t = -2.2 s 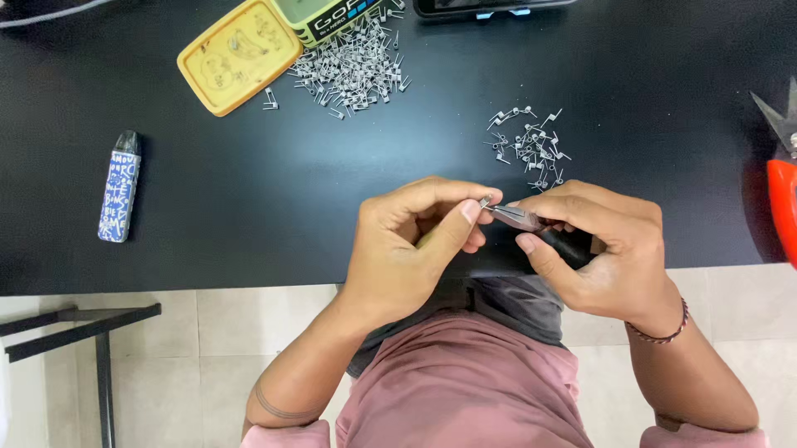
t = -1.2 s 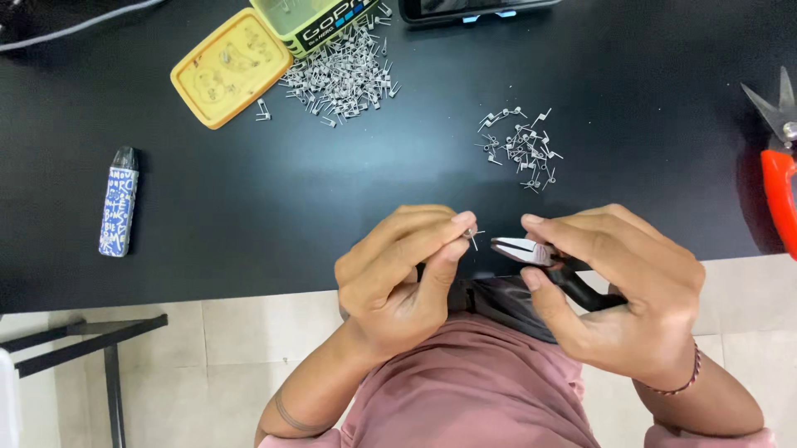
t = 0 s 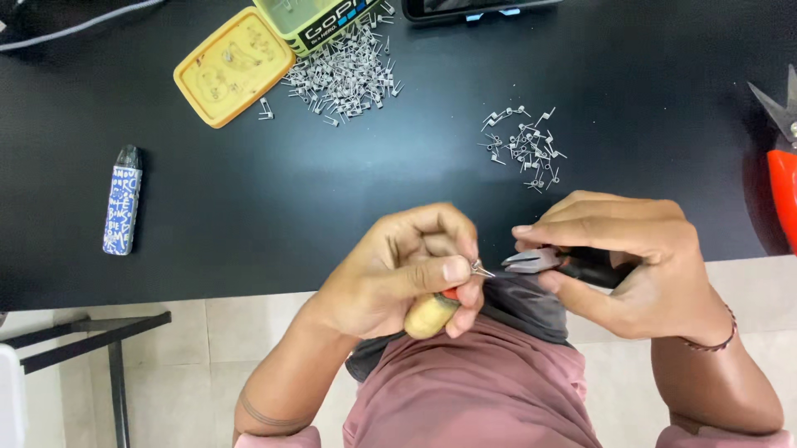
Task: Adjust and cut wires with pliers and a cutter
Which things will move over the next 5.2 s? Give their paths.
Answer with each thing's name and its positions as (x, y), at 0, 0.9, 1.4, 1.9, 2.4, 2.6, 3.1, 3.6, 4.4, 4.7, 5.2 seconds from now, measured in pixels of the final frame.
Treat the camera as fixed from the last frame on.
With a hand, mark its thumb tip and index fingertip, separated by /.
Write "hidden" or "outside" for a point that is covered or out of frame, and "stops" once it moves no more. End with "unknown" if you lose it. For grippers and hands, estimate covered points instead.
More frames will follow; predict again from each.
black-handled flat-nose pliers: (563, 260) (538, 253) (548, 235) (561, 259) (542, 241) (543, 240) (540, 236) (531, 221) (499, 269) (505, 261) (504, 268)
wooden-handled coiling rod with orange collar: (438, 306) (416, 260) (412, 252) (419, 257) (426, 263) (428, 264) (429, 235) (405, 259) (389, 251) (399, 241) (398, 244)
small wire coil: (479, 269) (470, 240) (475, 228) (470, 255) (471, 241) (469, 240) (475, 231) (477, 242) (449, 249) (453, 241) (452, 242)
left hand: (463, 272)/(467, 266) (462, 242)/(464, 235) (456, 232)/(462, 222) (459, 253)/(472, 250) (473, 251)/(476, 215) (471, 252)/(474, 222) (462, 253)/(488, 182) (463, 246)/(468, 234) (430, 245)/(435, 244) (439, 237)/(444, 236) (440, 241)/(444, 236)
right hand: (533, 273)/(521, 241) (509, 254)/(511, 219) (517, 251)/(506, 211) (512, 268)/(526, 239) (484, 246)/(513, 233) (481, 243)/(511, 230) (482, 238)/(509, 230) (487, 251)/(501, 224) (492, 253)/(491, 238) (500, 245)/(493, 230) (501, 253)/(492, 239)

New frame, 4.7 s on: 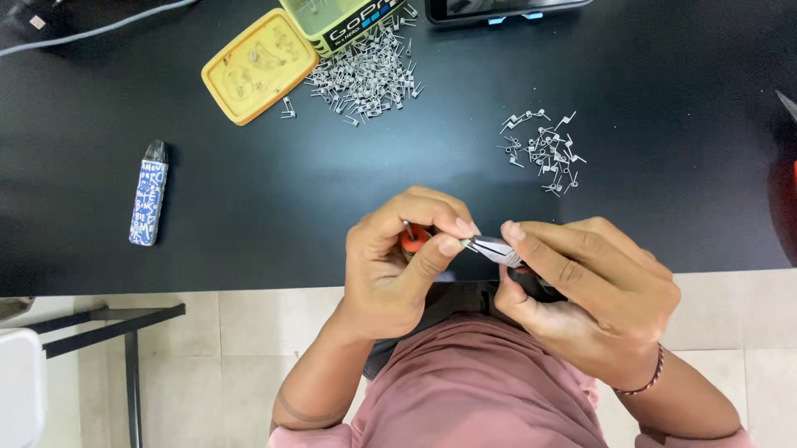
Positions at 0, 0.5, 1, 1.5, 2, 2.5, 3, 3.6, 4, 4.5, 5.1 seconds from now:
black-handled flat-nose pliers: (519, 263) (518, 270) (523, 270) (532, 277) (533, 273) (637, 195) (585, 194) (626, 237) (593, 253) (602, 238) (523, 244)
wooden-handled coiling rod with orange collar: (415, 240) (414, 243) (415, 235) (417, 234) (402, 237) (361, 193) (422, 227) (406, 212) (397, 203) (386, 192) (403, 246)
small wire coil: (467, 243) (466, 244) (471, 238) (482, 237) (476, 235) (384, 145) (384, 145) (384, 145) (384, 145) (378, 131) hidden
small wire coil: hidden hidden hidden hidden hidden hidden hidden (553, 244) (524, 233) (402, 182) (448, 204)
left hand: (455, 237)/(459, 236) (456, 241)/(460, 236) (454, 234)/(458, 229) (458, 231)/(461, 226) (447, 235)/(458, 231) (372, 186)/(359, 121) (454, 227)/(440, 163) (518, 268)/(524, 252) (492, 255)/(518, 241) (389, 199)/(401, 178) (447, 229)/(449, 196)
right hand: (514, 247)/(508, 232) (515, 255)/(507, 241) (510, 260)/(514, 242) (516, 266)/(529, 250) (515, 268)/(533, 243) (623, 206)/(628, 177) (564, 186)/(565, 187) (554, 248)/(569, 242) (529, 244)/(539, 245) (548, 237)/(564, 224) (507, 245)/(499, 205)

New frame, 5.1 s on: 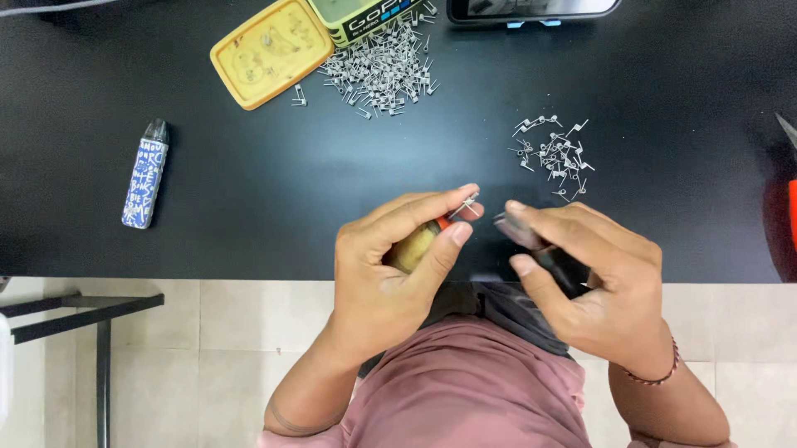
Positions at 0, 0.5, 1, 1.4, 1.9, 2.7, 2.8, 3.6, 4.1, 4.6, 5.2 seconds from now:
black-handled flat-nose pliers: (538, 246) (528, 242) (539, 239) (540, 244) (547, 238) (548, 239) (547, 239) (548, 248) (542, 248) (561, 264) (564, 261)
wooden-handled coiling rod with orange collar: (421, 241) (427, 247) (442, 234) (438, 230) (448, 229) (466, 228) (463, 230) (440, 250) (442, 243) (446, 251) (453, 261)
small wire coil: (470, 202) (479, 196) (480, 184) (481, 203) (494, 190) (496, 201) (496, 199) (494, 221) (490, 220) (497, 232) (498, 241)
left hand: (466, 226)/(472, 193) (471, 218)/(476, 188) (462, 195)/(470, 186) (458, 219)/(472, 197) (475, 206)/(485, 192) (489, 222)/(483, 190) (478, 208)/(489, 199) (476, 224)/(502, 214) (483, 221)/(498, 214) (474, 236)/(488, 221) (491, 246)/(490, 236)
right hand: (522, 247)/(516, 206) (506, 247)/(508, 207) (521, 247)/(514, 210) (523, 248)/(516, 213) (529, 245)/(520, 209) (527, 246)/(518, 216) (529, 245)/(520, 212) (528, 251)/(519, 224) (521, 254)/(513, 223) (538, 265)/(538, 227) (548, 248)/(544, 233)

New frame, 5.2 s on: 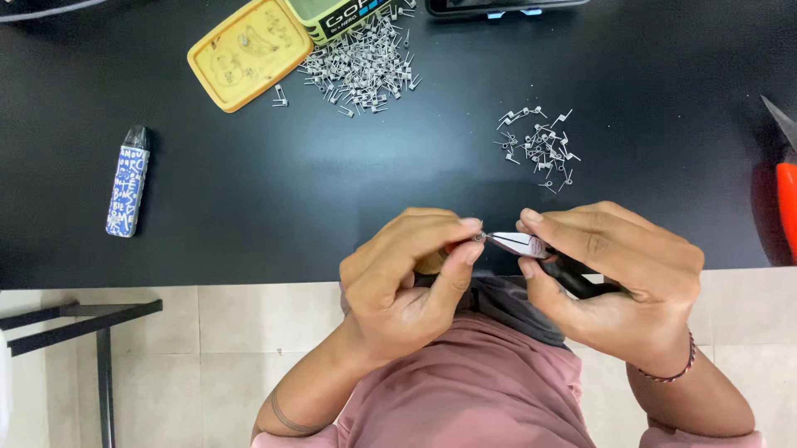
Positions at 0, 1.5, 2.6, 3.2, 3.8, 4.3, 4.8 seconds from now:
black-handled flat-nose pliers: (548, 254) (536, 248) (539, 267) (538, 237) (534, 215) (528, 271) (523, 261)
wooden-handled coiling rod with orange collar: (433, 259) (420, 251) hidden (410, 248) (403, 249) (395, 249) (403, 248)
small wire coil: (479, 236) (475, 232) (473, 249) (475, 222) (494, 234) (460, 245) (469, 242)
left hand: (472, 242)/(470, 232) (463, 234)/(469, 227) (454, 243)/(468, 241) (460, 224)/(469, 220) (478, 235)/(483, 223) (445, 234)/(452, 235) (457, 235)/(462, 232)
right hand: (531, 241)/(526, 226) (510, 250)/(511, 217) (521, 256)/(524, 236) (512, 253)/(506, 210) (504, 233)/(509, 218) (513, 262)/(517, 238) (515, 246)/(511, 234)

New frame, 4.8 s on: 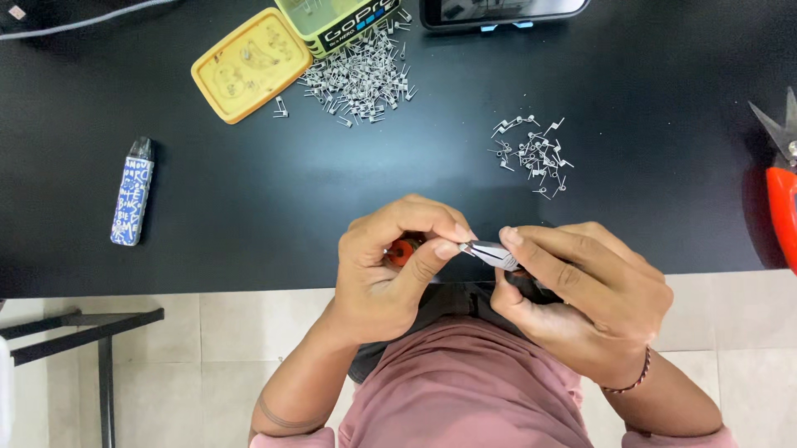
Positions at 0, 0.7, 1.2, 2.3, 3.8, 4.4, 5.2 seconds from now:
black-handled flat-nose pliers: (518, 265) (516, 269) (522, 269) (625, 221) (615, 235) (541, 223) (527, 231)
wooden-handled coiling rod with orange collar: (400, 253) (406, 251) (407, 247) (351, 211) hidden (421, 228) (425, 236)
small wire coil: hidden hidden hidden hidden (539, 232) (464, 191) (472, 187)
left hand: (452, 240)/(457, 237) (456, 239)/(454, 235) (457, 233)/(461, 232) (359, 172)/(323, 121) (517, 255)/(527, 240) (462, 214)/(468, 183) (461, 205)/(468, 183)
right hand: (510, 250)/(506, 239) (506, 257)/(502, 244) (510, 254)/(516, 243) (594, 222)/(630, 184) (536, 239)/(554, 237) (525, 244)/(527, 203) (507, 237)/(503, 206)

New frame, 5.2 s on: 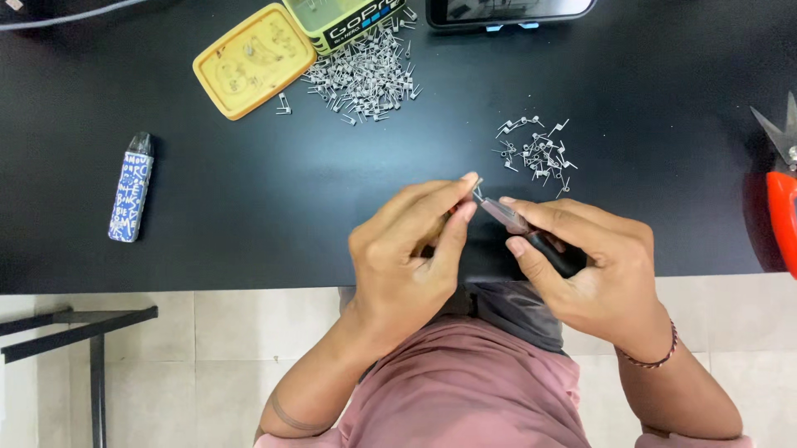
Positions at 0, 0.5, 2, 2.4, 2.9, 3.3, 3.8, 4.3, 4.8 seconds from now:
black-handled flat-nose pliers: (530, 233) (534, 235) (539, 236) (540, 238) (537, 238) (532, 242) (556, 261) (551, 254) (548, 252)
wooden-handled coiling rod with orange collar: (430, 236) (444, 213) (436, 221) (454, 250) (425, 232) (444, 239) (442, 245) (441, 251) (439, 257)
small wire coil: (477, 188) (474, 182) (484, 198) (484, 208) (482, 210) (478, 210) (487, 231) (488, 235) (481, 242)
left hand: (466, 206)/(474, 184) (460, 192)/(464, 187) (466, 208)/(478, 200) (465, 221)/(486, 213) (472, 217)/(490, 206) (462, 204)/(471, 199) (471, 236)/(475, 222) (479, 239)/(476, 231) (464, 245)/(463, 241)
right hand: (510, 239)/(507, 208) (516, 241)/(510, 209) (517, 239)/(510, 213) (521, 242)/(512, 218) (518, 241)/(508, 219) (513, 249)/(504, 221) (532, 257)/(537, 227) (531, 244)/(531, 223) (524, 241)/(522, 223)

